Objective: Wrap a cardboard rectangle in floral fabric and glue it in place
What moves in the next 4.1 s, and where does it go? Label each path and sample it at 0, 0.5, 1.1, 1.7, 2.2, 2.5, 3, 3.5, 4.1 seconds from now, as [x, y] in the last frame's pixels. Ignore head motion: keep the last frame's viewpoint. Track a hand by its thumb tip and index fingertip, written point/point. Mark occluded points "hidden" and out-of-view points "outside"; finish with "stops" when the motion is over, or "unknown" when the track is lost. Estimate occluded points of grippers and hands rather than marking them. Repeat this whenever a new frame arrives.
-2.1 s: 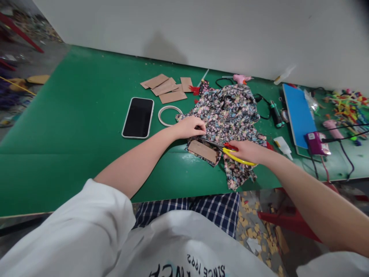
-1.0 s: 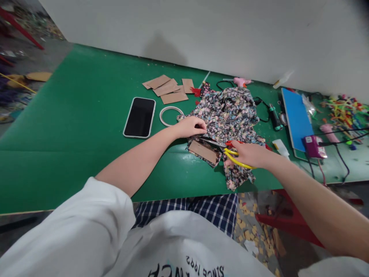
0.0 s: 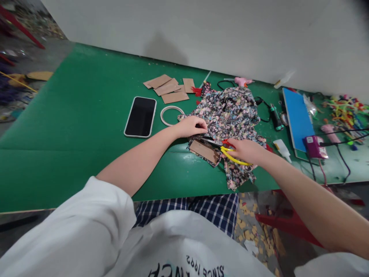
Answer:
scissors with red and yellow handles: [223, 147] [224, 147] [234, 157] [207, 168] [207, 185] [225, 179] [235, 162] [234, 145] [230, 134]
brown cardboard rectangle: [203, 151] [203, 151] [203, 151] [203, 151] [203, 151] [203, 151] [208, 168] stops
left hand: [206, 132]/[206, 132] [206, 132]/[206, 132] [206, 129]/[205, 129] [197, 122]/[201, 124] [195, 143]/[199, 139] [198, 149]/[201, 146] [209, 190]/[215, 168] [209, 188]/[214, 168] [210, 187]/[215, 168]
right hand: [225, 150]/[229, 148] [226, 150]/[229, 146] [233, 171]/[241, 161] [209, 178]/[211, 170] [205, 199]/[209, 183] [215, 190]/[216, 174] [234, 176]/[239, 165] [233, 153]/[236, 145] [230, 141]/[234, 138]

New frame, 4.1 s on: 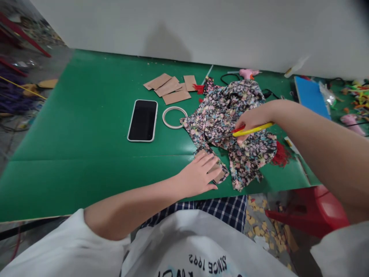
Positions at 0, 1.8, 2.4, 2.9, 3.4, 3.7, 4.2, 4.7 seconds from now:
scissors with red and yellow handles: [236, 133] hidden [227, 137] [227, 137] [226, 136] [226, 135] [222, 131] [221, 136]
brown cardboard rectangle: [213, 168] [151, 160] stops
left hand: [217, 189]/[221, 169] [213, 189]/[213, 158] [214, 189]/[213, 159] unknown

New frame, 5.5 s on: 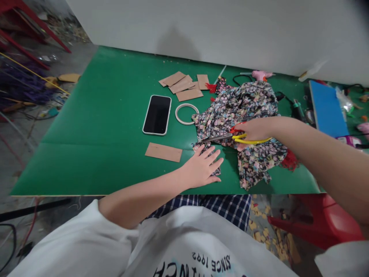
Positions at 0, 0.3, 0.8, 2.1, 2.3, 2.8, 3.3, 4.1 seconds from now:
scissors with red and yellow handles: [232, 136] [230, 136] [229, 134] [275, 147] [247, 164] [229, 125] [237, 108] [252, 100]
large floral fabric: [242, 116] [242, 116] [242, 116] [242, 116] [242, 116] [260, 113] [255, 105] [259, 104]
small floral fabric rectangle: [208, 159] [208, 159] [208, 159] [210, 158] [208, 156] [226, 146] stops
right hand: [237, 149]/[234, 134] [231, 146]/[231, 134] [236, 134]/[233, 130] [259, 153]/[254, 150] [242, 167]/[245, 161] [229, 129]/[235, 123] [237, 109]/[244, 106] [249, 105]/[258, 98]

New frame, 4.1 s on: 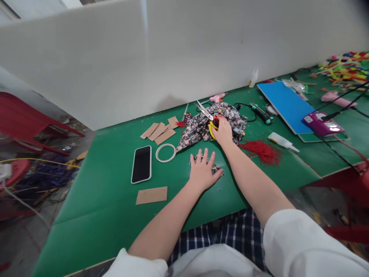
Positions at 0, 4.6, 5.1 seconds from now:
scissors with red and yellow handles: [212, 122] [215, 137] [215, 137]
brown cardboard rectangle: [152, 195] [152, 195] [164, 196]
large floral fabric: [212, 125] [214, 132] [214, 132]
left hand: [223, 170]/[214, 153] [172, 204]/[177, 183] [165, 197]/[163, 196]
right hand: [211, 126]/[217, 118] outside [218, 217]/[209, 217]

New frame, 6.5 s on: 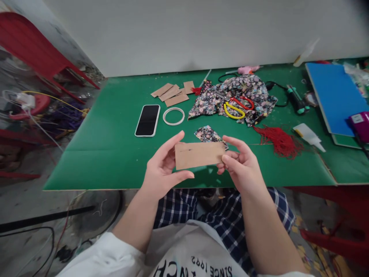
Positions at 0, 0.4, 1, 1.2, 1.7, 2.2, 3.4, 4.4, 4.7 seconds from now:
brown cardboard rectangle: [200, 155] [197, 152] [202, 159] [202, 164] [196, 154] [207, 162] [220, 164] [213, 162] [237, 136]
left hand: [195, 175]/[183, 136] [187, 154]/[181, 138] [200, 166]/[204, 157] [203, 171]/[206, 161] [182, 141]/[179, 137] [197, 149]/[198, 148] [216, 174]/[217, 169] [213, 176]/[207, 150] [205, 142]/[204, 128]
right hand: [221, 156]/[222, 139] [219, 163]/[214, 154] [224, 148]/[216, 152] [219, 150]/[212, 153] [216, 164]/[213, 150] [215, 168]/[215, 159] [234, 152]/[222, 151] [233, 154]/[222, 147] [254, 140]/[248, 137]

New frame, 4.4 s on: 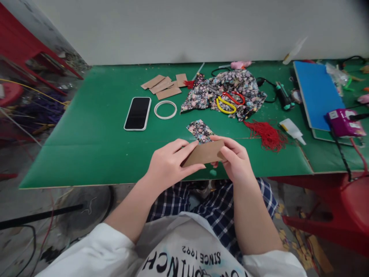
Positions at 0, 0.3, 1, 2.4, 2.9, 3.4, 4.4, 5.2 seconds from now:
brown cardboard rectangle: [204, 154] [226, 129] [217, 125] [200, 148] [212, 139] [202, 149] stops
small floral fabric rectangle: [202, 132] [202, 132] [203, 150] [200, 150] stops
left hand: [203, 167]/[198, 143] [196, 135]/[196, 121] [204, 163]/[198, 148] [197, 156]/[198, 141] [183, 124]/[182, 118] [185, 127]/[185, 127] [186, 130]/[188, 128] [198, 144]/[202, 146]
right hand: [223, 146]/[213, 139] [243, 133]/[238, 130] [229, 139]/[232, 126] [212, 158]/[213, 138] [222, 151]/[226, 134] [215, 156]/[213, 143] stops

